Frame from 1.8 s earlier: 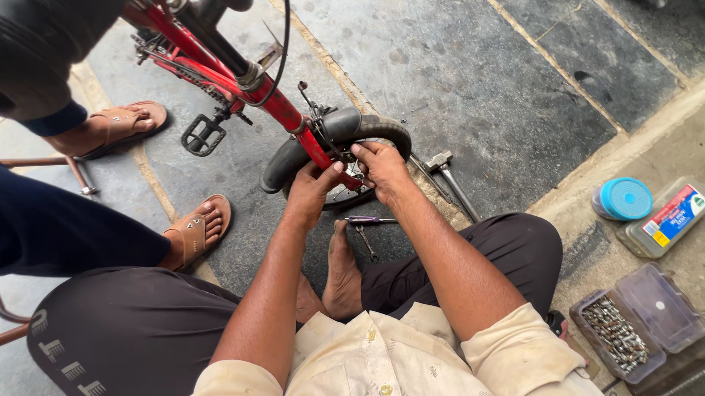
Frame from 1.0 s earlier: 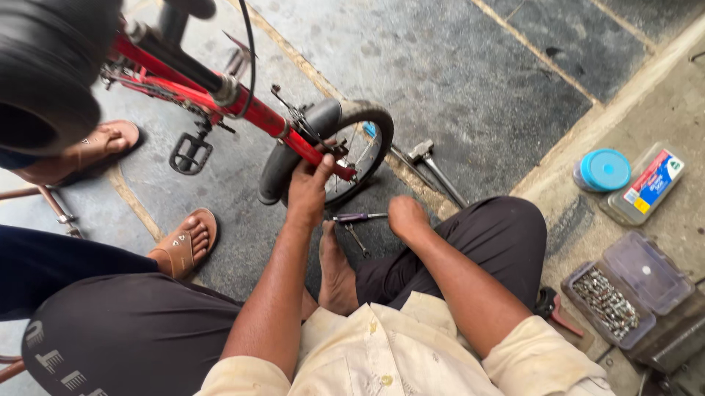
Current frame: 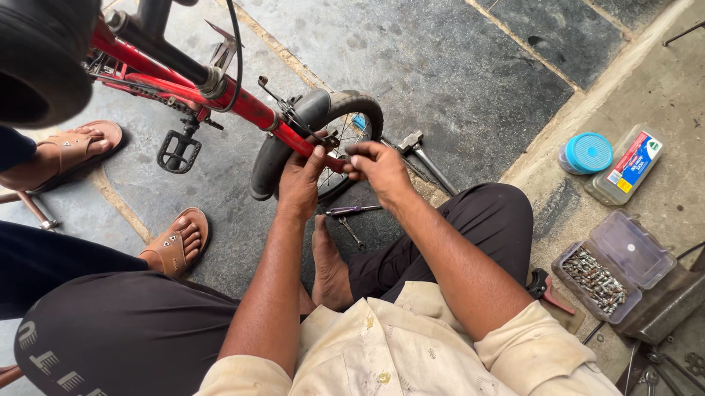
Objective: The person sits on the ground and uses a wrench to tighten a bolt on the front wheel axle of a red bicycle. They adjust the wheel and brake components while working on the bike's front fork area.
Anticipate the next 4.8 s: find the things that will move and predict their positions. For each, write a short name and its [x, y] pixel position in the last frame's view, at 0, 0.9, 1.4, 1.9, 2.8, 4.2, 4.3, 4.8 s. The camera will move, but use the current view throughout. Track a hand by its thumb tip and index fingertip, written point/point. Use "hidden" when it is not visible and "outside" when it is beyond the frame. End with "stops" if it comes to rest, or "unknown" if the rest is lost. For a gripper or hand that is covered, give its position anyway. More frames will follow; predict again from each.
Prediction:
red children's bicycle: [247, 107] [254, 105] [257, 106] [260, 105] [258, 110] [258, 103] [259, 99] [253, 97]
small metal nut: [347, 160] [338, 146] hidden hidden hidden hidden hidden hidden
left hand: [321, 149]/[323, 136] [326, 148]/[328, 134] [328, 149]/[331, 135] [331, 149]/[333, 136] [331, 149]/[332, 134] [292, 97]/[260, 105] [294, 97]/[257, 101] [290, 102]/[268, 105]
right hand: [356, 162]/[350, 153] [342, 144]/[342, 143] [337, 141]/[347, 145] [345, 157]/[353, 148] [340, 135]/[348, 156] [347, 139]/[342, 145] [347, 136]/[342, 142] [334, 146]/[327, 154]

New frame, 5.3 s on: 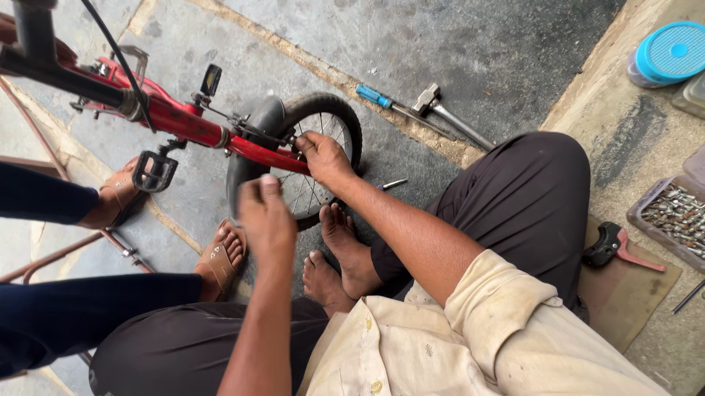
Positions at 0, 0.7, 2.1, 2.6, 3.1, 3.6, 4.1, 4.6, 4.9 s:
left hand: [267, 172]/[269, 179] [278, 171]/[284, 158] [278, 147]/[289, 143] [278, 146]/[290, 141] [276, 146]/[290, 142] [274, 146]/[286, 140] [274, 147]/[289, 140] [281, 149]/[292, 145] [281, 150]/[291, 145]
right hand: [299, 139]/[300, 148] [298, 137]/[301, 149] [293, 148]/[302, 137] [293, 138]/[304, 147] [289, 136]/[301, 147] [290, 140]/[302, 146] [287, 137]/[296, 150] [374, 213]/[377, 213] [374, 214]/[373, 207]

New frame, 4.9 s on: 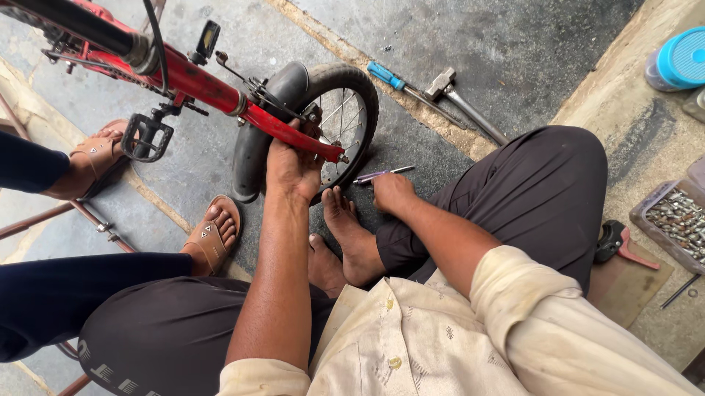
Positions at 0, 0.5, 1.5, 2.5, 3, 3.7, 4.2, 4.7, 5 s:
small steel wrench: hidden [334, 107] [310, 109] [311, 107] [312, 110] [323, 115] [322, 116] [314, 117] [316, 118]
right hand: [380, 196]/[379, 190] [351, 107]/[350, 103] [318, 98]/[325, 95] [315, 101]/[323, 94] [315, 104]/[322, 96] [330, 116]/[335, 111] [333, 113]/[339, 108] [322, 113]/[328, 105] [322, 114]/[332, 103]

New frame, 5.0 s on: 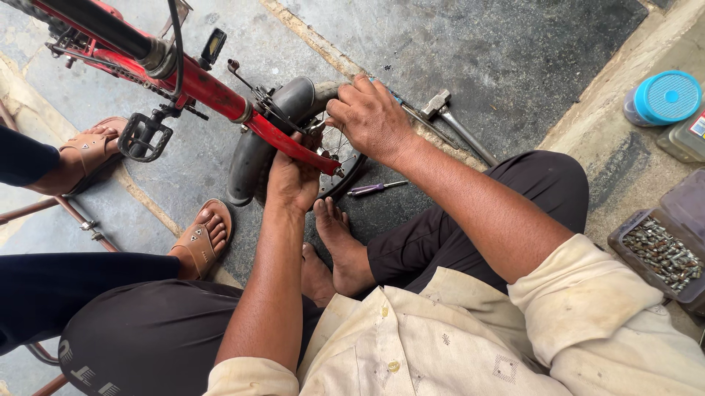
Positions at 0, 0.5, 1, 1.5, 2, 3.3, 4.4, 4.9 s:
small steel wrench: [319, 125] [320, 122] [317, 129] [395, 177] [412, 173] stops
purple-handled screwdriver: [376, 187] [376, 187] [376, 187] [376, 187] [355, 185] [181, 188] [259, 150] [243, 172]
left hand: [294, 135]/[303, 132] [292, 134]/[306, 130] [293, 135]/[309, 130] [292, 137]/[301, 132] [291, 137]/[306, 129] [290, 136]/[311, 131] [304, 148]/[328, 136] [293, 149]/[318, 138]
right hand: [324, 122]/[335, 113] [323, 120]/[334, 117] [322, 131]/[328, 137] [400, 172]/[410, 168] [370, 192]/[369, 193] [341, 155]/[351, 140] [349, 151]/[359, 130] [343, 161]/[352, 140]

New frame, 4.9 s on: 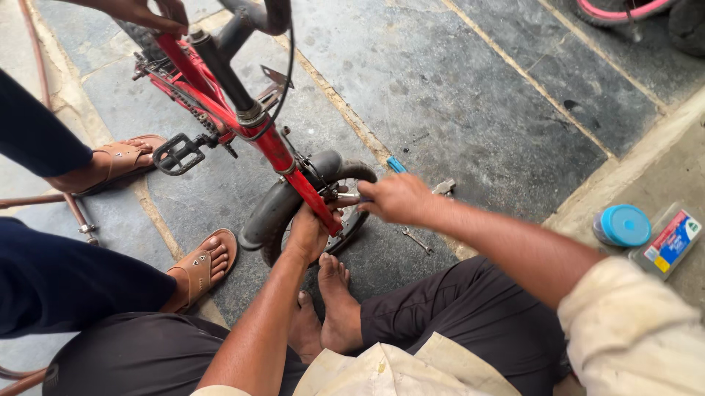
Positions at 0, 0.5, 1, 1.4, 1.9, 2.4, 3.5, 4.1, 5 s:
red children's bicycle: [271, 145] [262, 124] [268, 131] [266, 128] [258, 137] [262, 140] [267, 141] [271, 129] [268, 135]
small steel wrench: [416, 241] [416, 241] [416, 241] [416, 241] [416, 241] [407, 230] [360, 191] stops
purple-handled screwdriver: [355, 197] [372, 232] [393, 279] stops
left hand: [320, 192]/[342, 189] [307, 189]/[310, 192] [317, 186]/[311, 191] [301, 192]/[313, 202] [303, 191]/[327, 187] [310, 190]/[332, 187] [315, 189]/[334, 187] [308, 186]/[333, 188] [308, 186]/[330, 190]
right hand: [362, 212]/[373, 197] [372, 244]/[387, 232] [331, 185]/[327, 197] [330, 181]/[328, 196] [413, 225]/[413, 224] [402, 231]/[401, 223] [351, 189]/[358, 181] [341, 190]/[360, 191] [342, 190]/[358, 195]

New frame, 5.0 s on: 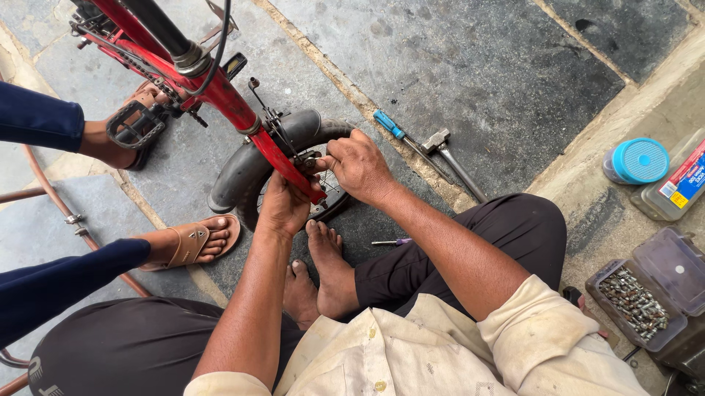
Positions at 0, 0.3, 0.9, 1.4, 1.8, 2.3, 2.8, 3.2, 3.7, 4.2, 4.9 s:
red children's bicycle: [231, 107] [234, 107] [234, 107] [235, 99] [242, 94] [203, 77] [207, 75] [206, 72] [220, 72] [208, 74] [186, 60]
left hand: [284, 158]/[309, 160] [286, 159]/[309, 161] [271, 167]/[301, 161] [269, 132]/[217, 125] [279, 103]/[261, 122] [242, 83]/[236, 104] [246, 86]/[235, 104] [237, 63]/[236, 91] [244, 67]/[247, 87] [230, 63]/[240, 86] [224, 76]/[234, 87]
right hand: [320, 159]/[339, 163] [319, 160]/[337, 165] [326, 161]/[342, 161] [375, 157]/[372, 147] [328, 140]/[332, 103] [371, 151]/[379, 127] [352, 219]/[362, 220] [316, 158]/[327, 171] [318, 148]/[329, 171] [313, 149]/[325, 168] [366, 162]/[383, 133]

